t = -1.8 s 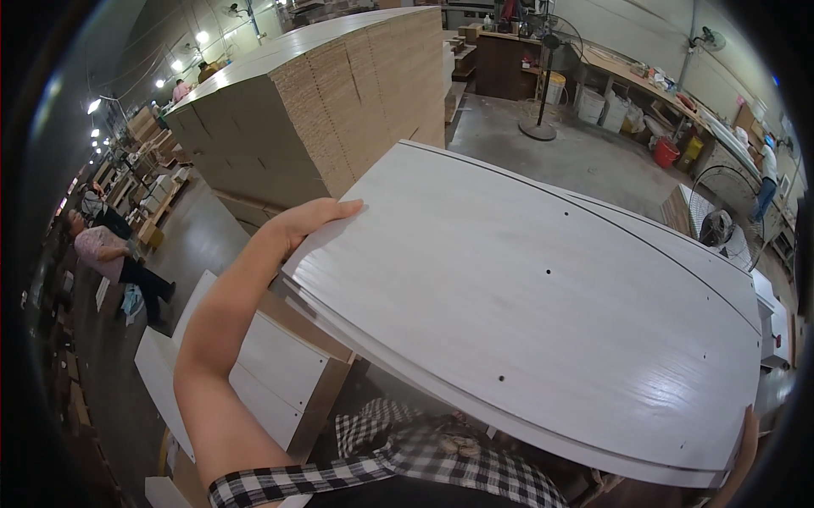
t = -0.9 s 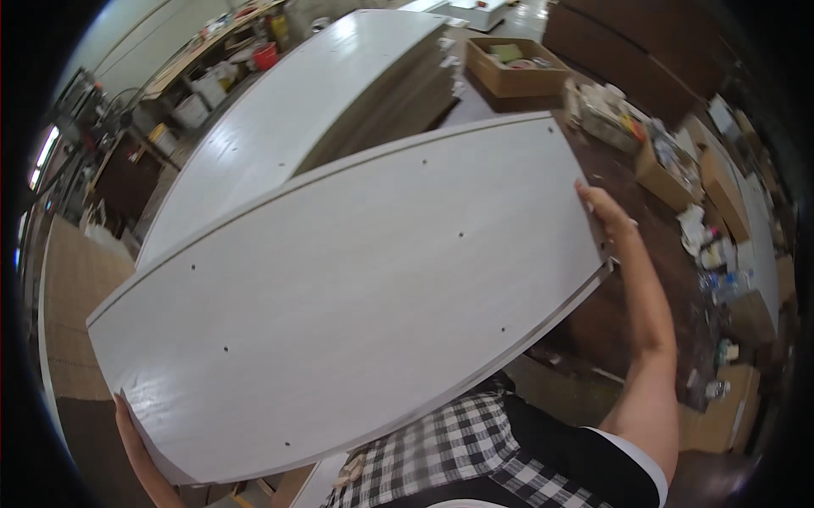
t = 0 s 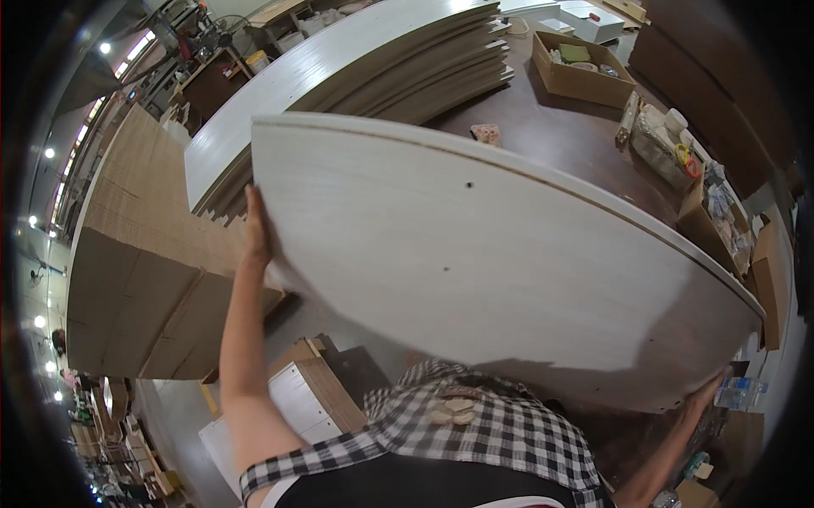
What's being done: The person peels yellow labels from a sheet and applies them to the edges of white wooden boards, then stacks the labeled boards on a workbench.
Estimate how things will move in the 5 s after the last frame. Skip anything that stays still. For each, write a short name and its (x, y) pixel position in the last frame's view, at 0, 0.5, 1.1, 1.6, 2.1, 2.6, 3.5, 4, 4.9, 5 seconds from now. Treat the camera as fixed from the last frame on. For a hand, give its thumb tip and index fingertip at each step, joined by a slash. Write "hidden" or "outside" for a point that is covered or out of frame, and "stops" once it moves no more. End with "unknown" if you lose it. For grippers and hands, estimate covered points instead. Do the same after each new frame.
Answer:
bundle of white wooden boards: (521, 267) (518, 275) (511, 262) (516, 258) (507, 274) (518, 265) (509, 257) (369, 331) (316, 387) (319, 386)
left hand: (249, 189)/(273, 181) (319, 196)/(334, 182) (331, 196)/(344, 187) (325, 190)/(343, 177) (323, 190)/(340, 184) (326, 183)/(337, 172) (324, 190)/(337, 182) (224, 331)/(228, 319) (270, 470)/(278, 463) (278, 468)/(287, 463)
right hand: (730, 368)/(719, 363) (711, 395)/(706, 382) (702, 393)/(704, 383) (707, 392)/(712, 381) (703, 394)/(710, 380) (708, 372)/(712, 359) (719, 326)/(718, 311) (704, 262)/(697, 239) (392, 208)/(395, 214) (388, 217)/(391, 224)

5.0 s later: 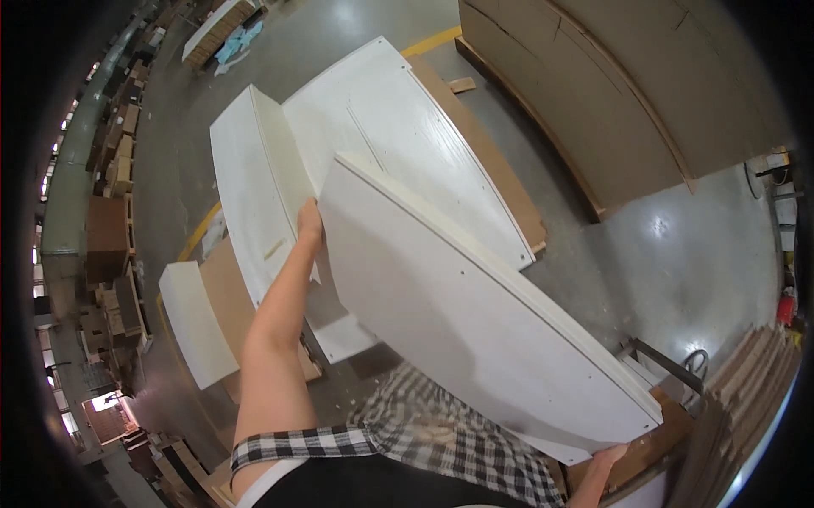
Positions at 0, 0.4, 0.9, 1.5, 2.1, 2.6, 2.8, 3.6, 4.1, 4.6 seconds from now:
bundle of white wooden boards: (464, 317) (454, 282) (433, 261) (420, 268) (406, 230) (378, 210) (378, 207) (366, 198) (381, 200) (371, 179)
left hand: (314, 199)/(327, 206) (353, 187)/(354, 199) (353, 172)/(349, 184) (349, 172)/(343, 167) (375, 270)/(365, 269) (388, 310)/(385, 313) (390, 312)/(393, 319) (395, 317)/(400, 323) (404, 319)/(406, 326) (394, 306)/(397, 313)
right hand: (632, 431)/(625, 420) (599, 393)/(590, 384) (568, 379)/(560, 374) (562, 371)/(554, 367) (512, 336)/(503, 330) (490, 325)/(489, 322) (480, 275)/(484, 271) (471, 280)/(475, 273) (472, 272)/(475, 280) (462, 258)/(468, 266)

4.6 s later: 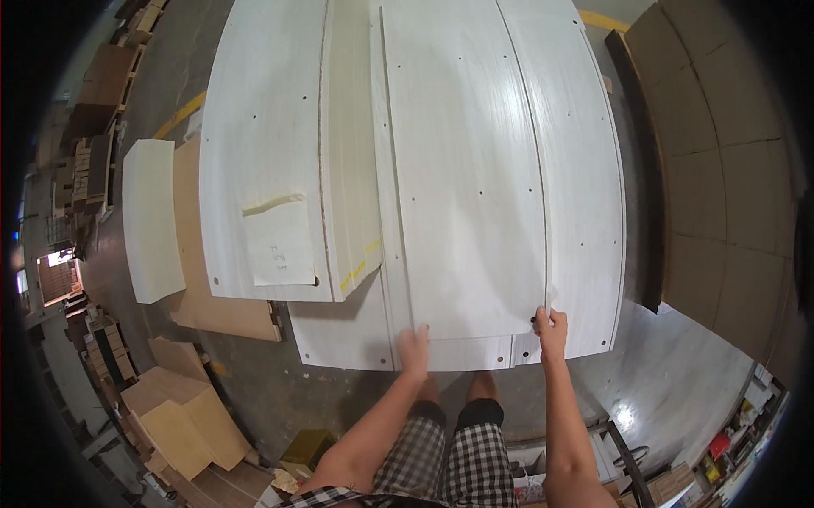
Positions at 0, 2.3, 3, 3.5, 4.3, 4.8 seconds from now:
bundle of white wooden boards: (464, 140) (447, 162) (596, 167) (599, 146) (609, 171) (502, 165)
left hand: (424, 327)/(422, 334) (389, 254)/(393, 264) (377, 254)/(384, 259) (369, 255)/(376, 258) (375, 252)/(381, 254) (389, 253)/(394, 255)
right hand: (539, 309)/(537, 317) (511, 233)/(510, 248) (500, 249)/(510, 240) (493, 247)/(507, 237) (495, 261)/(514, 245) (508, 253)/(514, 251)

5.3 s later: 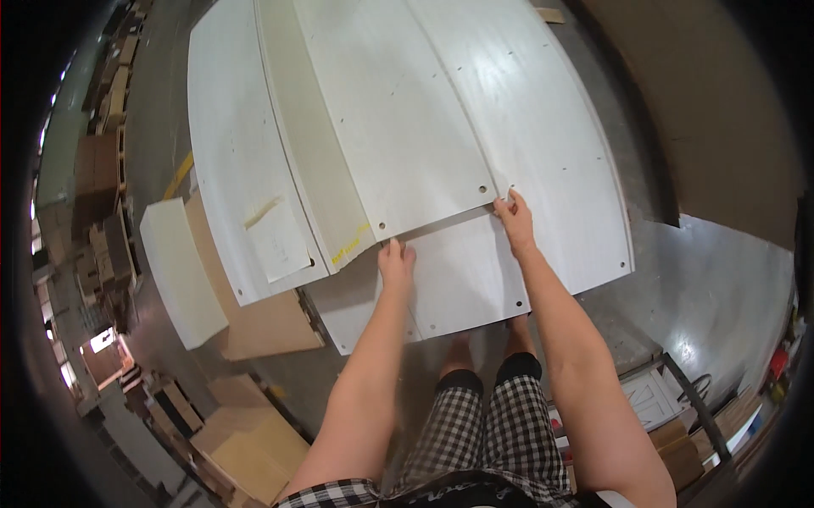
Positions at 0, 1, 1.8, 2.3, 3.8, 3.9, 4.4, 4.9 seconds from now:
bundle of white wooden boards: (392, 95) (724, 248) stops
left hand: (394, 238)/(402, 243) (622, 374)/(620, 361) (747, 408)/(740, 404) (770, 400)/(764, 391) unknown
right hand: (494, 200)/(506, 190) (587, 455)/(588, 443) (684, 478)/(686, 470) unknown

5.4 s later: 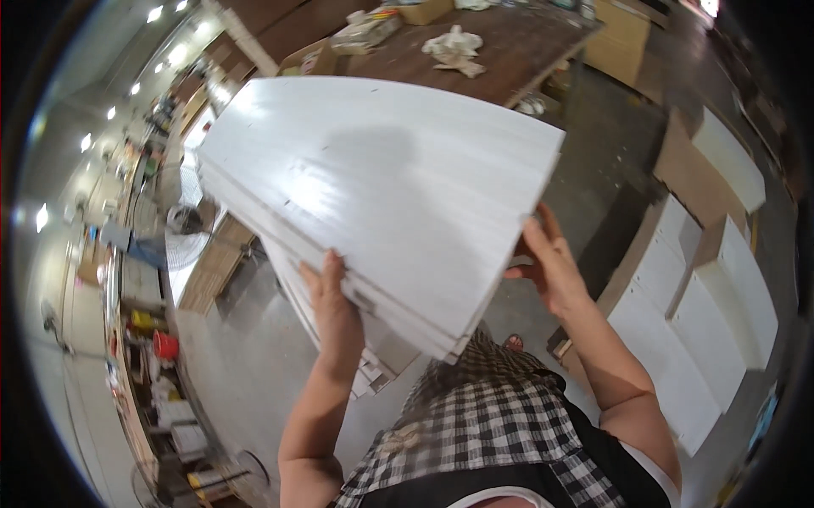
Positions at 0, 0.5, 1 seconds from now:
bundle of white wooden boards: (362, 184) (344, 195) (329, 176)
left hand: (328, 257)/(313, 257) (335, 259)/(311, 256) (231, 200)/(233, 194)
right hand: (529, 219)/(530, 203) (525, 207)/(520, 198) (553, 211)/(557, 196)

